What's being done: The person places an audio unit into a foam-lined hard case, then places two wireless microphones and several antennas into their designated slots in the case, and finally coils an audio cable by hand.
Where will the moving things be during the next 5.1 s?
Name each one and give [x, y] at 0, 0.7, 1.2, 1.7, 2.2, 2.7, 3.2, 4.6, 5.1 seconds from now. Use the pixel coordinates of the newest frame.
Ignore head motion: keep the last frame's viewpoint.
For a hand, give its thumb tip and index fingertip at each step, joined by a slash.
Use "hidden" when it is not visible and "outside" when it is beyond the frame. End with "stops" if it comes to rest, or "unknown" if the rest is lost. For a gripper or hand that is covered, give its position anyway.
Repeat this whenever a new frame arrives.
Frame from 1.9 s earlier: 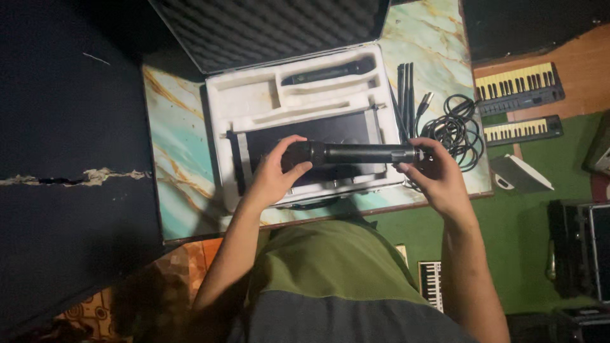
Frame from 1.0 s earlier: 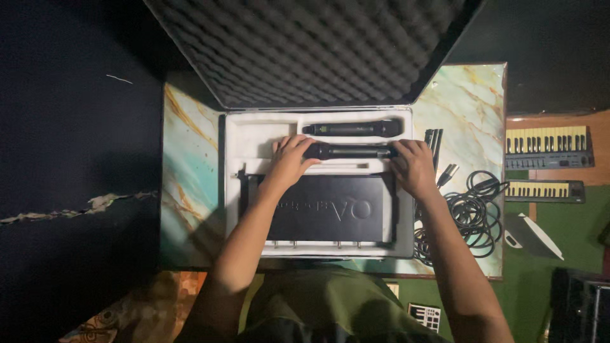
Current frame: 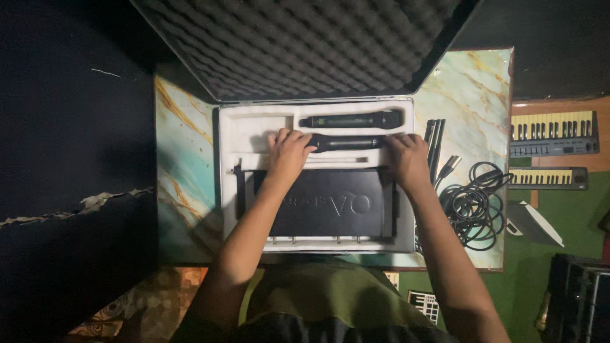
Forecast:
black wireless microphone with silver band: [349, 143] [372, 127] stops
left hand: [315, 148]/[311, 134] [316, 158]/[312, 138] [279, 336]/[274, 289] outside/[288, 328] [402, 342]/outside [476, 328]/[466, 329] [513, 306]/[514, 300] [506, 196]/[515, 188] [477, 165]/[477, 167]
right hand: [388, 157]/[387, 137] [383, 165]/[395, 139] [406, 291]/[416, 255] [428, 338]/[434, 316] outside outside outside [526, 215]/[525, 212] [481, 200]/[487, 200]

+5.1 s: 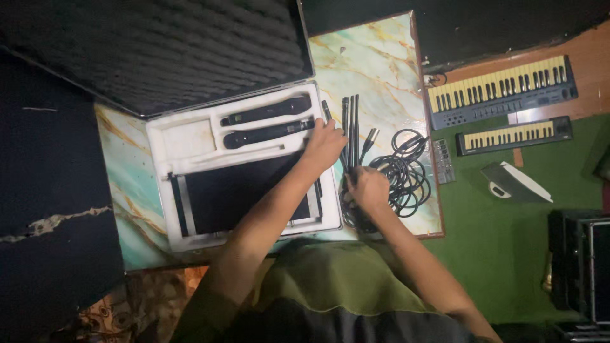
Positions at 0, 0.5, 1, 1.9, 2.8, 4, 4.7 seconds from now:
thin black antenna: [336, 139] [340, 140] [354, 169] [303, 243] [214, 237] [228, 162] [229, 160]
left hand: [338, 143]/[341, 145] [344, 138]/[344, 139] [344, 180]/[334, 169] [237, 298]/[232, 285] [128, 281]/[126, 270] [162, 181]/[159, 177] [164, 178]/[160, 173]
right hand: [348, 177]/[357, 175] [351, 172]/[362, 171] [411, 188]/[413, 185] [372, 238]/[370, 231] [252, 255]/[254, 243] [248, 162]/[249, 158] [245, 161]/[239, 157]

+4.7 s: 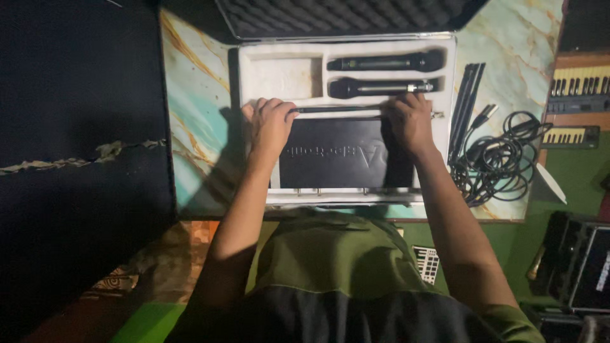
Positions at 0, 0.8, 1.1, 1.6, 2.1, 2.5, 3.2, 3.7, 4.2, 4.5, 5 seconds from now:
thin black antenna: [339, 110] [338, 107] [358, 108] stops
thin black antenna: [458, 110] [458, 110] [458, 110] [458, 110] [458, 110] [458, 110] [458, 110] [458, 110] [458, 110] [458, 110] [470, 126]
left hand: [297, 114]/[294, 108] [292, 114]/[290, 110] [288, 122]/[285, 114] [301, 230]/[297, 202] [363, 320]/[364, 276] [489, 321]/[496, 273] outside outside [546, 131]/[540, 129] [519, 119]/[510, 117] [500, 121]/[495, 116]
right hand: [388, 114]/[384, 108] [386, 111]/[386, 106] [396, 121]/[396, 112] [448, 208]/[468, 186] [499, 306]/[537, 284] [607, 330]/outside outside outside [590, 129]/[588, 123] [529, 99]/[527, 99] [505, 93]/[508, 95]

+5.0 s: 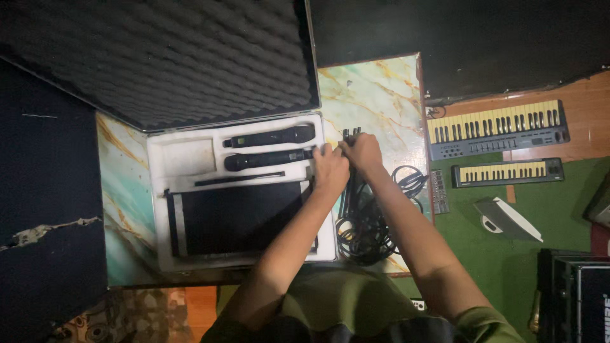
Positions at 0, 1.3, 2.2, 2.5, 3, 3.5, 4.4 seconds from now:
thin black antenna: [344, 170] [376, 212] [316, 276] [312, 277] [277, 275] [216, 265] [208, 211]
left hand: [343, 167]/[341, 163] [347, 254]/[346, 237] [238, 328]/[241, 317] [229, 323]/[235, 314] [200, 310]/[204, 302] [137, 291]/[141, 283] [146, 220]/[148, 216]
right hand: [341, 143]/[350, 143] [411, 225]/[420, 219] [394, 293]/[381, 276] [385, 296]/[374, 281] [336, 294]/[331, 279] [259, 286]/[261, 267] [242, 222]/[249, 211]

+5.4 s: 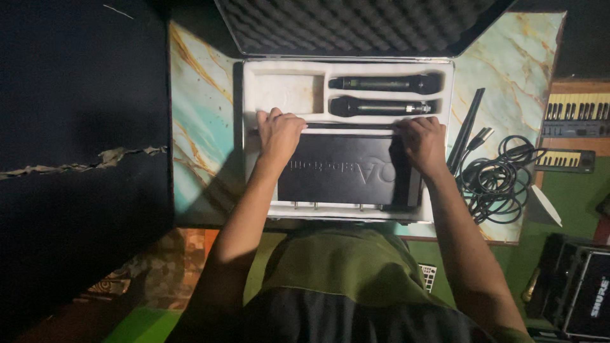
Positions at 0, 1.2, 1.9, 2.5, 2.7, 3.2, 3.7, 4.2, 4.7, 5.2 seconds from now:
left hand: [304, 124]/[304, 126] [304, 132]/[306, 128] [328, 207]/[327, 180] [406, 315]/[414, 271] [436, 321]/[448, 273] [571, 319]/[580, 266] outside outside [534, 194]/[533, 190] [477, 173]/[470, 171]
right hand: [402, 135]/[398, 126] [397, 146]/[401, 131] [459, 220]/[475, 197] outside/[582, 320] outside/[608, 327] outside outside outside [603, 192]/[601, 179] [508, 148]/[499, 137]

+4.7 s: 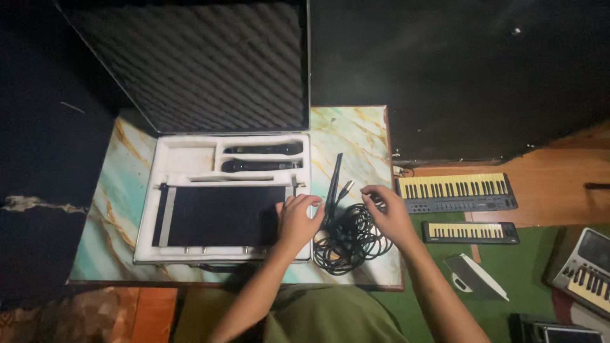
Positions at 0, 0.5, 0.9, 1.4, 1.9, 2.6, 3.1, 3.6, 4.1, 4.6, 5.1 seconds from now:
thin black antenna: [332, 189] [333, 194] [331, 193] [329, 198] [324, 205] [322, 225] [311, 226] [266, 219] [210, 195] [226, 187] [227, 188]
left hand: [322, 207]/[320, 203] [327, 213]/[324, 213] [328, 212]/[324, 212] [321, 206]/[317, 200] [298, 217]/[292, 210] [266, 247]/[262, 234] [247, 241]/[244, 230] [187, 222]/[187, 211] [126, 197]/[126, 189] [167, 186]/[167, 181] [172, 185]/[170, 182]
right hand: [364, 198]/[364, 191] [340, 189]/[331, 181] [335, 188]/[327, 181] [337, 189]/[332, 183] [345, 207]/[340, 197] [381, 239]/[367, 224] [370, 249]/[361, 227] [307, 240]/[300, 220] [232, 198]/[228, 189] [240, 183]/[239, 180] [239, 183]/[235, 178]

